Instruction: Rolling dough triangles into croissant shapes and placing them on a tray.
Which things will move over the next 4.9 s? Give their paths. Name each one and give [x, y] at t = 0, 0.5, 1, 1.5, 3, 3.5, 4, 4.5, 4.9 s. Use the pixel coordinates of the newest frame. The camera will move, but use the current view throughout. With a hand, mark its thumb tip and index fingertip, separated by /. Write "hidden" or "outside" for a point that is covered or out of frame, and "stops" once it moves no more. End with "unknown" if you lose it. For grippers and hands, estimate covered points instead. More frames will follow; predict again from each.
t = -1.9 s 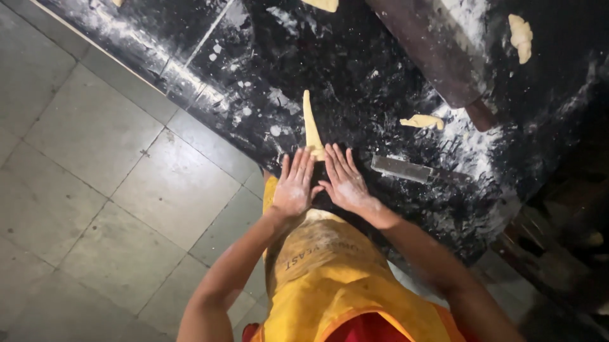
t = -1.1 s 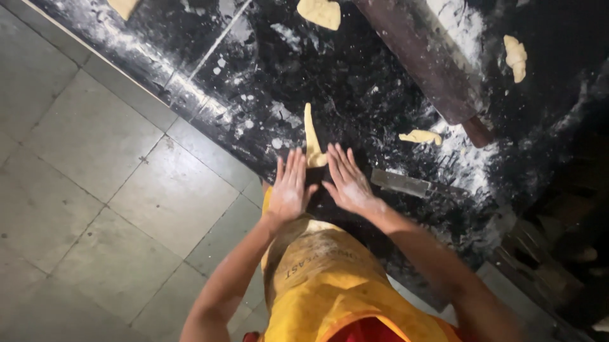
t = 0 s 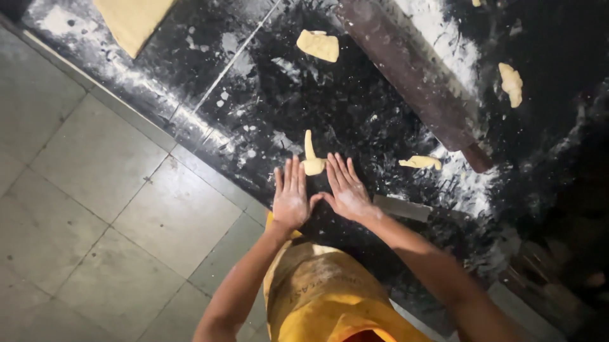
dough triangle / croissant: [313, 163] [319, 166] [317, 179] [313, 167] [315, 158] [313, 153] [312, 150] [314, 148] [314, 158]
left hand: [323, 195]/[299, 164] [321, 187]/[318, 164] [321, 191]/[319, 178] [319, 207]/[302, 178] [318, 187]/[300, 157] [319, 178]/[296, 151] [302, 166]/[286, 143] [299, 162]/[298, 159] [308, 170]/[306, 144]
right hand: [325, 197]/[330, 163] [316, 145]/[318, 132] [305, 133]/[305, 124] [328, 192]/[333, 167] [322, 189]/[330, 156] [322, 176]/[326, 143] [328, 163]/[336, 136] [325, 157]/[335, 146] [323, 160]/[331, 150]

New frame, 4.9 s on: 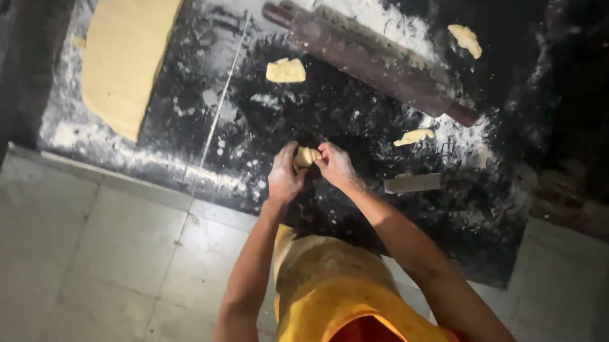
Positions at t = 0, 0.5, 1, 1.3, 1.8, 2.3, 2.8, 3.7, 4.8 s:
dough triangle / croissant: [305, 157] [303, 163] [304, 158] [305, 153] [267, 143] [504, 152] outside outside outside
left hand: [303, 168]/[293, 145] [298, 173]/[290, 157] [291, 174]/[299, 167] [300, 166]/[300, 157] [268, 147]/[278, 141] [492, 158]/[509, 150] outside outside outside
right hand: [315, 158]/[319, 146] [313, 164]/[316, 156] [313, 164]/[319, 153] [311, 165]/[320, 155] [357, 233]/[364, 229] [445, 277]/[445, 274] [543, 330]/[549, 326] outside [552, 330]/[545, 336]

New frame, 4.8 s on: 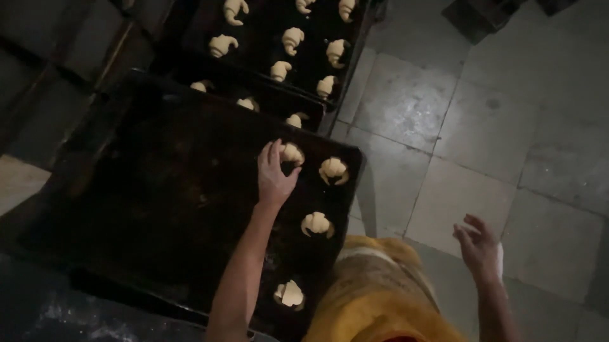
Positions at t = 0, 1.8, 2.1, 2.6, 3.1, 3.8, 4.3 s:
left hand: [298, 168]/[278, 140] outside outside outside unknown
right hand: [456, 226]/[466, 216] [397, 315]/[389, 307] outside outside outside outside outside

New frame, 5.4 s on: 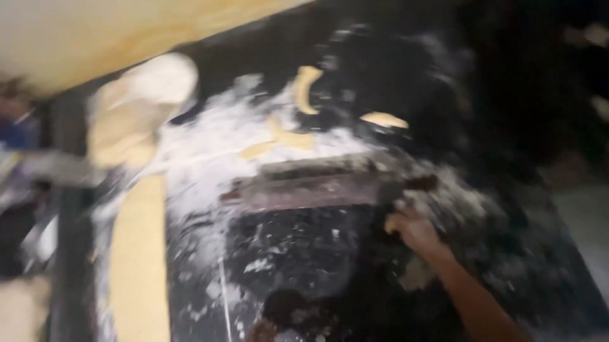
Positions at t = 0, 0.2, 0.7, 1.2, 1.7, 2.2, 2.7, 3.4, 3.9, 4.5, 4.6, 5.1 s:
small dough scrap: [392, 223] [388, 188] [352, 83] [352, 83] [352, 83] hidden hidden hidden hidden hidden hidden hidden
long dough sheet: [140, 261] [140, 261] [140, 261] [102, 286] [70, 290] [226, 272] [229, 283] [241, 277] stops
wooden rolling pin: [324, 192] [324, 192] [324, 192] [324, 192] [324, 192] [324, 192] [324, 192] [264, 160] [236, 278] [242, 262] [245, 290] outside
left hand: [239, 293]/[233, 288] [239, 329]/[240, 322] outside outside outside [146, 325]/[144, 311] [164, 316]/[150, 311] [275, 262]/[248, 239] [187, 310]/[172, 291] [190, 273]/[188, 258] [193, 303]/[192, 288] outside
right hand: [395, 219]/[392, 213] [394, 189]/[389, 185] [338, 96]/[350, 93] [117, 197]/[120, 181] [115, 222]/[121, 215] [316, 234]/[318, 227] [288, 237]/[288, 237] [355, 163]/[358, 148] [372, 290]/[376, 276] [351, 252]/[356, 246] [362, 278]/[362, 272] [346, 292]/[344, 283]

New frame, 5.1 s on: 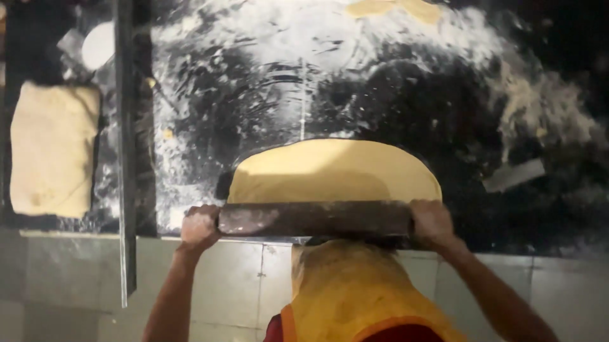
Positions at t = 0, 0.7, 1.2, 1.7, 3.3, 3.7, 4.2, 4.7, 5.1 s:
wooden rolling pin: [316, 219] [303, 185] [305, 127] [293, 203] [396, 89] stops
flat metal knife: [516, 175] [516, 175] [516, 175] [516, 175] [543, 220] [301, 217] [229, 182] [236, 198] [244, 277]
left hand: [221, 216]/[222, 211] [210, 190]/[207, 180] [212, 134]/[213, 124] [205, 207]/[202, 195] [251, 206]/[240, 184] [253, 184]/[245, 180] [224, 182]/[230, 164] [225, 179]/[228, 159] [236, 183]/[229, 166]
right hand: [411, 212]/[413, 205] [393, 179]/[398, 174] [402, 135]/[401, 117] [393, 200]/[391, 190] [534, 248]/[537, 248] [311, 250]/[317, 236] [239, 199]/[255, 175] [240, 238]/[252, 209] [244, 317]/[258, 290]

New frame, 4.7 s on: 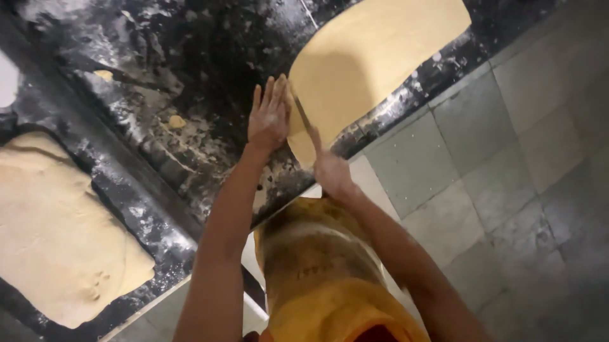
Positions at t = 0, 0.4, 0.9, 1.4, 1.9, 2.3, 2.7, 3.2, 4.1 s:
flat metal knife: [306, 122] [341, 199] [365, 193] [379, 173] [379, 167] [318, 164] [303, 160] [287, 157] [286, 158]
narrow dough strip: hidden [296, 137] [225, 93] [252, 76] [265, 129] [277, 155] [276, 148] [285, 151] [285, 151]
left hand: [287, 105]/[283, 79] [288, 110]/[274, 93] [183, 70]/[177, 54] [223, 52]/[198, 39] [258, 164]/[252, 158] [291, 192]/[278, 185] [295, 183]/[275, 169] [290, 161]/[273, 143] [289, 157]/[272, 137]
right hand: [319, 163]/[322, 129] [356, 230]/[358, 202] [358, 216]/[369, 191] [373, 199]/[384, 172] [369, 196]/[373, 173] [328, 189]/[330, 162] [322, 185]/[322, 159] [307, 177]/[303, 146] [302, 177]/[300, 146]

